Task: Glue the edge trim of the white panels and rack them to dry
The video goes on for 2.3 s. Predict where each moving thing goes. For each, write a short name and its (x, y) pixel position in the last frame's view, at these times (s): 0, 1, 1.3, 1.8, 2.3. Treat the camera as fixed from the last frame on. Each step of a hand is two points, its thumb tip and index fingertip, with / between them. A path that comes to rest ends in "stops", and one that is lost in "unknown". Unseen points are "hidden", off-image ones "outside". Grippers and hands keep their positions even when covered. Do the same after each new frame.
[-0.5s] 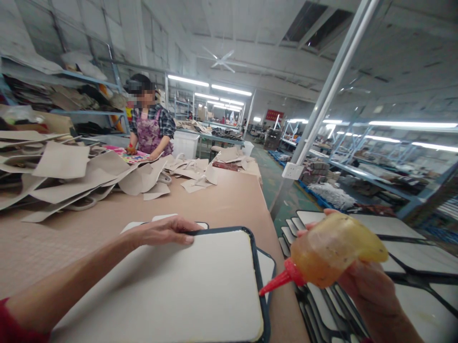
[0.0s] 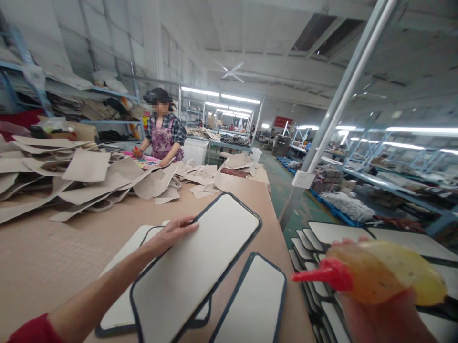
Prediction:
yellow glue bottle with red nozzle: (376, 272) (305, 245) (305, 249) (301, 261) (300, 271)
white panel with dark edge trim: (195, 265) (212, 266) (213, 265) (215, 263) (213, 252)
left hand: (202, 227)/(207, 224) (215, 225)/(212, 225) (217, 223)/(213, 223) (215, 220)/(213, 218) (209, 217)/(208, 217)
right hand: (397, 279)/(366, 248) (309, 246)/(315, 232) (309, 250)/(314, 233) (307, 263)/(311, 242) (305, 274)/(307, 249)

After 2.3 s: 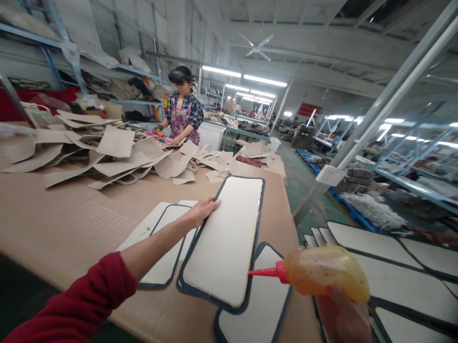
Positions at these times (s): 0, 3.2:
yellow glue bottle with red nozzle: (322, 272) outside
white panel with dark edge trim: (227, 236) (279, 272)
left hand: (225, 202)/(224, 202) (300, 253)/(301, 251)

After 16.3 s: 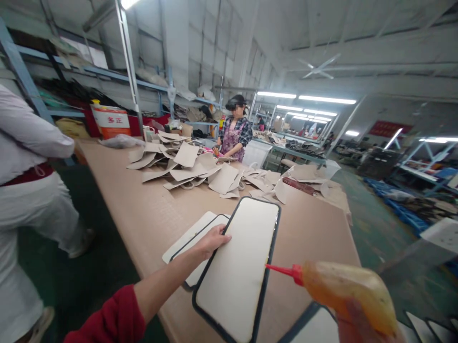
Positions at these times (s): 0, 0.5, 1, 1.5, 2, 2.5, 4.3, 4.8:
yellow glue bottle with red nozzle: (343, 291) outside outside outside (262, 261) (268, 248) (281, 248) (286, 260)
white panel with dark edge trim: (240, 263) (217, 315) outside (177, 277) (200, 275) (213, 269) (199, 261) (202, 259)
left hand: (234, 239)/(233, 233) (207, 285)/(208, 264) (165, 320)/(173, 286) (166, 254)/(170, 242) (191, 252)/(201, 238) (200, 251)/(217, 235) (184, 250)/(205, 233) (188, 247)/(206, 230)
right hand: (347, 297)/(352, 281) outside/(363, 334) unknown

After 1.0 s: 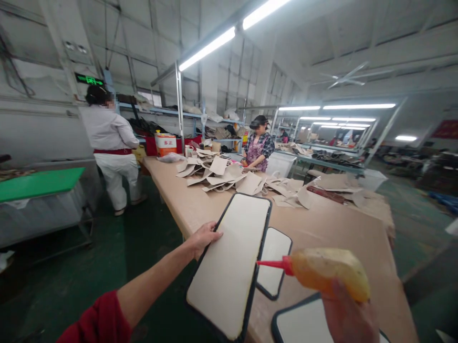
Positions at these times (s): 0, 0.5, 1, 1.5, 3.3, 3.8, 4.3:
yellow glue bottle with red nozzle: (305, 253) (284, 249) (278, 222) (283, 215) (290, 213) (295, 222) (321, 246)
white panel with dark edge trim: (233, 259) (226, 230) (238, 233) (246, 230) (238, 222) stops
left hand: (226, 236)/(226, 228) (219, 217)/(220, 212) (232, 219)/(238, 215) (238, 219)/(248, 213) (230, 214)/(241, 209) (231, 214)/(241, 208) (230, 213)/(232, 207)

